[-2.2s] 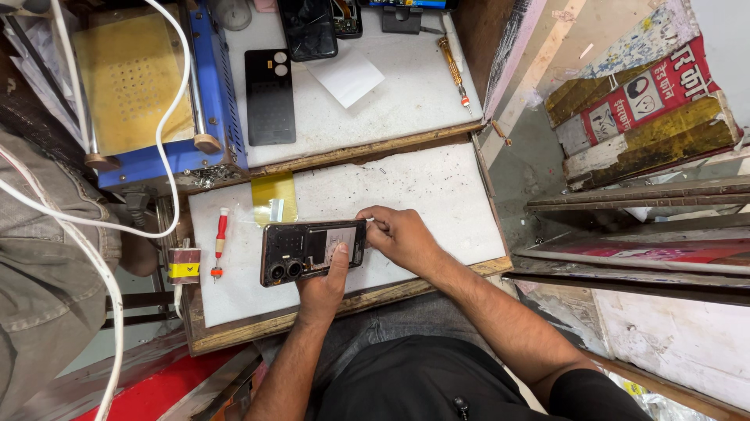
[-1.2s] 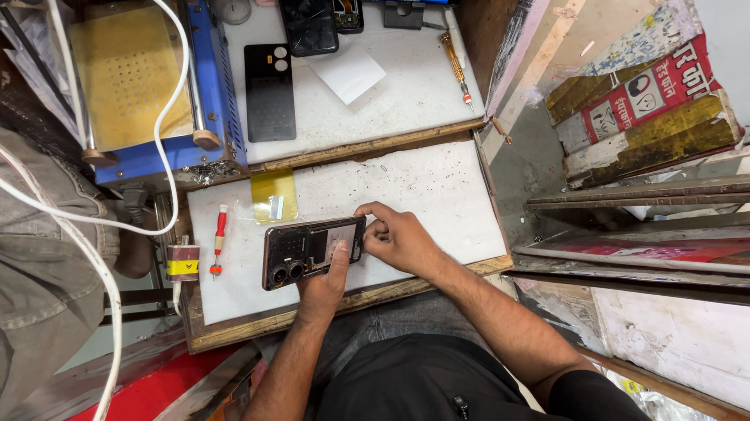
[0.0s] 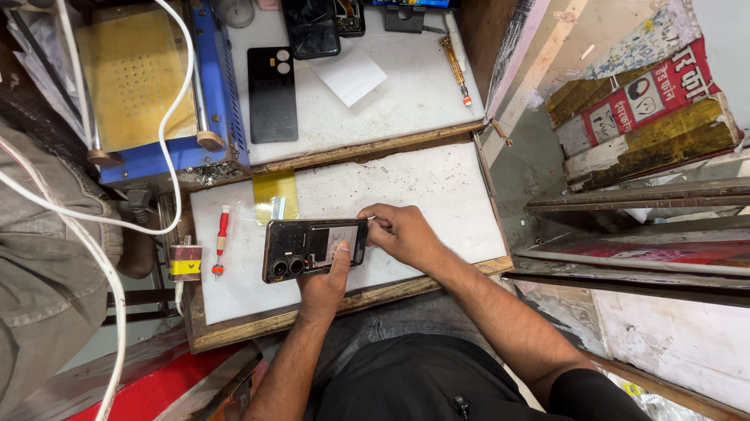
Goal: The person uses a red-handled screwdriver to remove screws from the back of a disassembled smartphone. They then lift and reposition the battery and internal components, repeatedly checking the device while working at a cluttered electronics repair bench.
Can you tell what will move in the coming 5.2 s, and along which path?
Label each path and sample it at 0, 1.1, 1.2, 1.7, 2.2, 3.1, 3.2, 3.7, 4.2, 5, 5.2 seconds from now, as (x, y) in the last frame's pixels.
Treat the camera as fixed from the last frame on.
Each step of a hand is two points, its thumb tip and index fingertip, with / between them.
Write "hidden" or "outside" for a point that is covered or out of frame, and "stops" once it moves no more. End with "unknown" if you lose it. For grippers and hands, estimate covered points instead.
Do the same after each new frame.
black smartphone with its back cover removed: (314, 248) (323, 257) (324, 257) (303, 248) (303, 254) (304, 258) (307, 260) (308, 261) (304, 258) (301, 253) (297, 253)
small thin metal pry blade: (370, 218) hidden hidden hidden hidden hidden hidden hidden hidden (361, 228) (357, 227)
right hand: (367, 226)/(358, 217) (366, 222)/(368, 222) (368, 224)/(370, 225) (522, 169)/(527, 156) (362, 223)/(347, 221) (358, 237)/(340, 227) (361, 232)/(344, 232) (357, 243)/(343, 231) (356, 238)/(343, 229) (352, 235)/(337, 222) (350, 237)/(336, 220)

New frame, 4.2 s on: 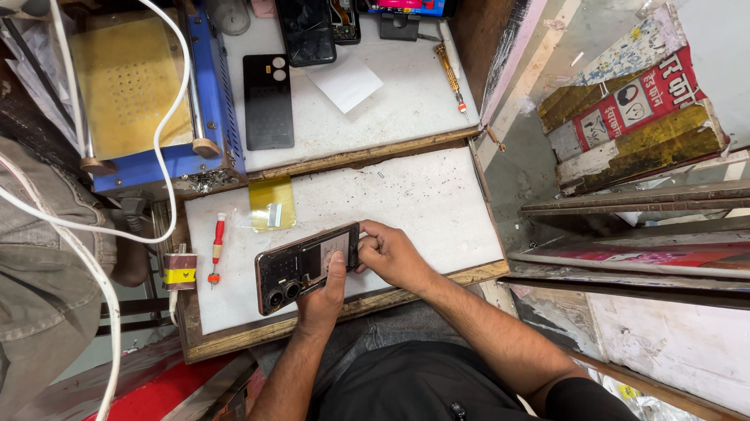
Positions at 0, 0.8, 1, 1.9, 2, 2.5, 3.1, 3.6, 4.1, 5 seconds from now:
black smartphone with its back cover removed: (307, 267) (304, 261) (300, 262) (315, 269) (316, 271) (314, 272) (313, 273) (310, 276) (292, 265) (342, 280)
small thin metal pry blade: hidden (364, 235) (360, 234) (362, 239) (362, 240) (363, 242) (360, 239) (359, 239) (344, 258) hidden
left hand: (341, 256)/(338, 247) (339, 254)/(334, 243) (335, 253)/(328, 241) (344, 257)/(341, 238) (345, 258)/(337, 237) (343, 260)/(337, 237) (342, 260)/(334, 237) (342, 261)/(333, 239) (330, 255)/(321, 237) (351, 263)/(340, 243)
right hand: (359, 246)/(346, 236) (355, 242)/(339, 230) (354, 244)/(339, 227) (360, 250)/(345, 231) (359, 251)/(346, 234) (357, 252)/(342, 247) (352, 255)/(339, 249) (351, 256)/(339, 244) (355, 253)/(352, 252) (352, 262)/(356, 263)

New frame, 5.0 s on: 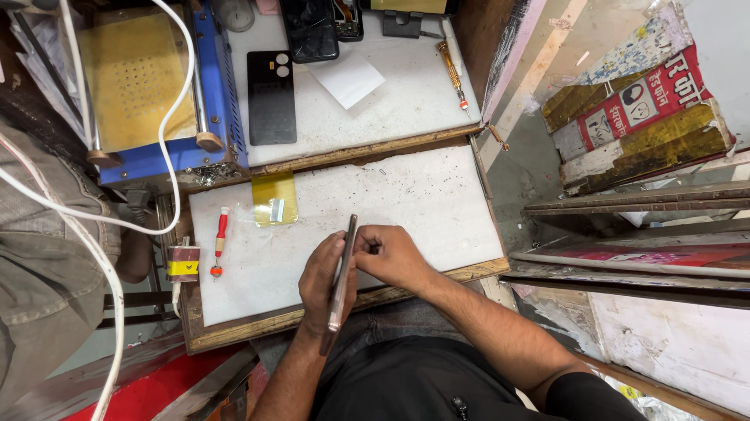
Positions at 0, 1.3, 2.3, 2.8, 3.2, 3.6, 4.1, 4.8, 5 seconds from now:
black smartphone with its back cover removed: (342, 275) (306, 239) (344, 220) (357, 220) (357, 220) (354, 217) (351, 218) stops
small thin metal pry blade: hidden (370, 242) (369, 211) (380, 207) stops
left hand: (352, 258)/(341, 239) (329, 244)/(328, 224) (354, 246)/(353, 224) (361, 250)/(361, 231) (361, 248)/(358, 227) (359, 244)/(356, 224) (355, 244)/(356, 219) (353, 248)/(354, 223) (352, 248)/(353, 225)
right hand: (352, 257)/(357, 258) (374, 234)/(365, 233) (370, 223)/(360, 194) (380, 222)/(370, 207) (374, 206)/(368, 209) (368, 200)/(360, 198) (369, 206)/(360, 206) (371, 211)/(363, 213) (372, 224)/(362, 216)

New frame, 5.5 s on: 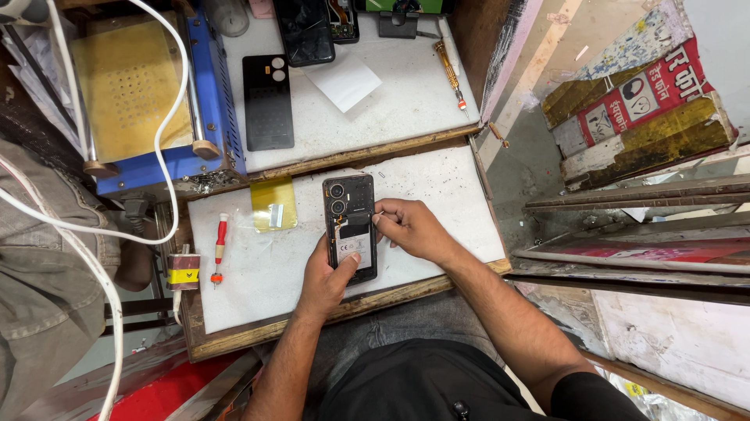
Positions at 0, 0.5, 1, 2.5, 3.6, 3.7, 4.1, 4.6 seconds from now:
right hand: (375, 221)/(365, 222) (372, 214)/(367, 223) (373, 208)/(369, 225) (384, 206)/(375, 175) (382, 205)/(374, 175) (383, 207)/(374, 176) (381, 201)/(373, 176) (381, 196)/(372, 175)

